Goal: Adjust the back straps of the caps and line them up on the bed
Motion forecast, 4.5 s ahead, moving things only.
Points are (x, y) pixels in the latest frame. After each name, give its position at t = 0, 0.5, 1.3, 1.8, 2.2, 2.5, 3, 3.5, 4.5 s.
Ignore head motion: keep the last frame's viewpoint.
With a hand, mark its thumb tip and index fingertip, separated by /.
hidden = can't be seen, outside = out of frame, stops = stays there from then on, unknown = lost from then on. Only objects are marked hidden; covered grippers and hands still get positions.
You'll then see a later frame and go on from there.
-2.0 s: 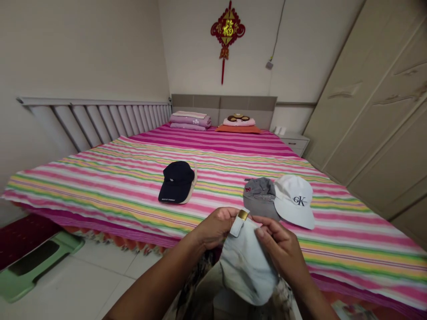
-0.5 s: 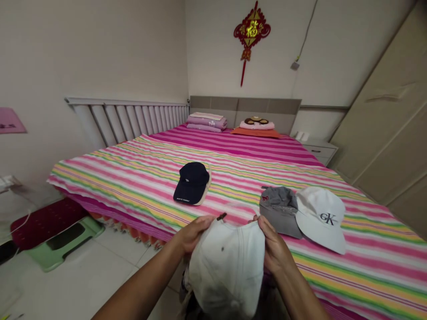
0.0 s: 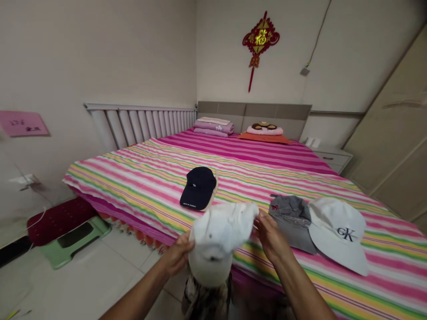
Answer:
white cap with small dark pony logo: (218, 238) (202, 177) (199, 185) stops
gray cap with script lettering: (291, 220) (291, 220) (291, 218) (253, 227) (263, 269) (276, 294) (280, 316) (277, 311) (269, 289)
left hand: (198, 243)/(205, 229) (190, 180)/(193, 176) (181, 188)/(179, 185) (228, 204)/(237, 211) (244, 242)/(255, 215) (254, 271)/(273, 243) (271, 262)/(273, 262) (268, 265)/(264, 261) (269, 258)/(269, 261)
right hand: (257, 214)/(257, 212) (275, 245)/(278, 243) (298, 235)/(305, 238) (273, 249)/(269, 240) (313, 276)/(281, 261) (290, 262)/(280, 263) (277, 258)/(280, 264) (281, 266)/(271, 256) (281, 262)/(273, 265)

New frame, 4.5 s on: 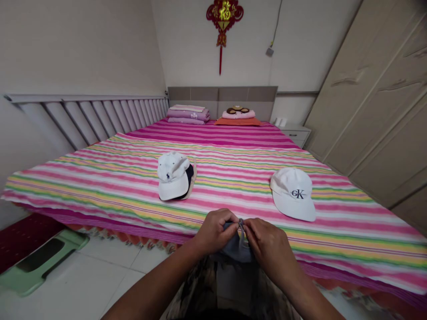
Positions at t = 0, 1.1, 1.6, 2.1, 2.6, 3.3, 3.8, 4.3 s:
gray cap with script lettering: (236, 249) (236, 266) (232, 262) (233, 266) (233, 253) (231, 256) (231, 263) (236, 263)
left hand: (238, 225)/(238, 228) (238, 233)/(234, 237) (233, 232)/(230, 230) stops
right hand: (247, 226)/(242, 230) (243, 235)/(244, 242) (237, 237)/(229, 225) (241, 233)/(232, 229) (241, 229)/(237, 233) (244, 235)/(231, 227) (238, 228)/(236, 226) (244, 225)/(246, 231)

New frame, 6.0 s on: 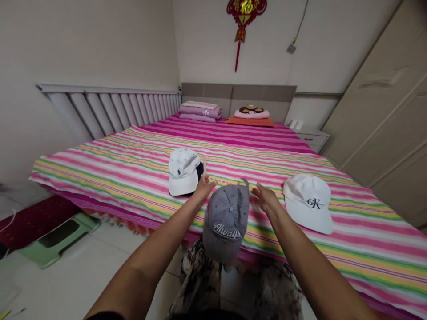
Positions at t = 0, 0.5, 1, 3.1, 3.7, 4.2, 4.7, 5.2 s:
gray cap with script lettering: (226, 220) (225, 226) (206, 172) (190, 171) stops
white CK cap: (308, 202) (308, 202) (308, 202) (274, 251) (275, 277) (273, 281) (261, 276) (248, 269)
left hand: (221, 181)/(218, 179) (230, 211)/(231, 205) (198, 155)/(196, 152) (253, 205)/(251, 200) (265, 234)/(267, 224) (269, 239)/(264, 234) (247, 213)/(245, 217) (230, 203)/(229, 208)
right hand: (256, 182)/(255, 186) (248, 210)/(249, 210) (277, 237)/(277, 237) (295, 242)/(288, 229) (284, 237)/(280, 241) (277, 246)/(283, 254) (310, 223)/(308, 234) (287, 244)/(282, 245)

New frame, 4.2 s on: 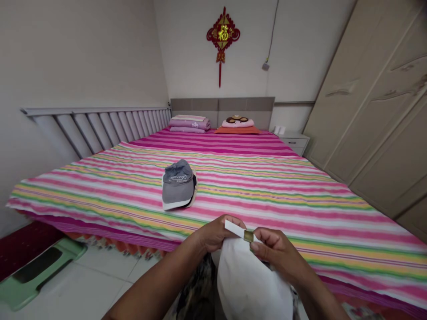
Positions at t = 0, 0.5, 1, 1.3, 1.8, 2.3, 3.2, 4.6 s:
white CK cap: (254, 278) (243, 275) (230, 269) (234, 263) (208, 208) (175, 183) (179, 181) (184, 184)
left hand: (246, 237)/(244, 234) (226, 216)/(226, 220) (213, 209)/(213, 214) (206, 234)/(216, 237) (185, 224)/(189, 212) (165, 195)/(165, 192) (176, 199)/(172, 196) (216, 267)/(215, 282)
right hand: (251, 243)/(260, 250) (280, 219)/(280, 229) (261, 240)/(260, 242) (263, 226)/(260, 221) (259, 216)/(247, 210) (249, 235)/(240, 230) (233, 251)/(227, 249) unknown

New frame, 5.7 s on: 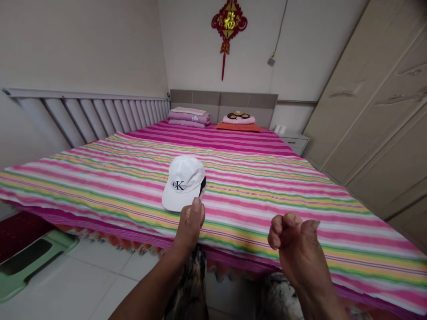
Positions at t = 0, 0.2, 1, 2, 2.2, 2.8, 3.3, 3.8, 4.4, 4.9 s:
white CK cap: (183, 181) (183, 181) (183, 182) (238, 242) (238, 257) (239, 252) (240, 260) (250, 284) (240, 303) (227, 312)
right hand: (315, 219)/(288, 227) (275, 220)/(265, 233) (220, 271)/(225, 278) (270, 225)/(261, 208) (278, 225)/(259, 218) (268, 243)/(258, 238) (281, 252)/(271, 247) (294, 264)/(284, 253) (297, 275)/(292, 274) (277, 239)/(265, 254)

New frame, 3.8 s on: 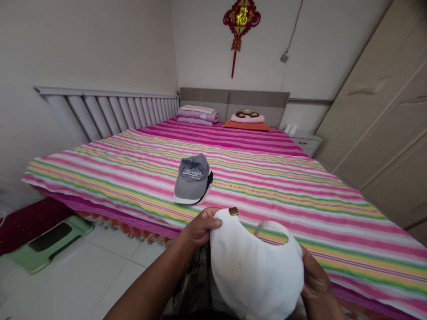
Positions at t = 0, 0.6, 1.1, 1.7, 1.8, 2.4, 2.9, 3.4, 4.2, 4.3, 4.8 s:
white CK cap: (255, 268) (246, 282) (235, 288) (237, 286) (237, 285) (242, 289) (242, 288) (245, 283) (247, 281) (247, 281) (245, 284)
left hand: (222, 225)/(229, 220) (232, 227)/(232, 225) (237, 228)/(241, 234) (239, 234)/(242, 235) (239, 233)/(241, 235) (239, 234)/(241, 236) (242, 234)/(242, 236) (242, 236)/(242, 237) (245, 237)/(242, 238) (245, 237)/(242, 238) (246, 238)/(243, 233)
right hand: (298, 258)/(289, 248) (301, 265)/(296, 266) (283, 231)/(270, 245) (249, 237)/(255, 251) (251, 239)/(257, 251) (252, 238)/(258, 247) (253, 240)/(254, 249) stops

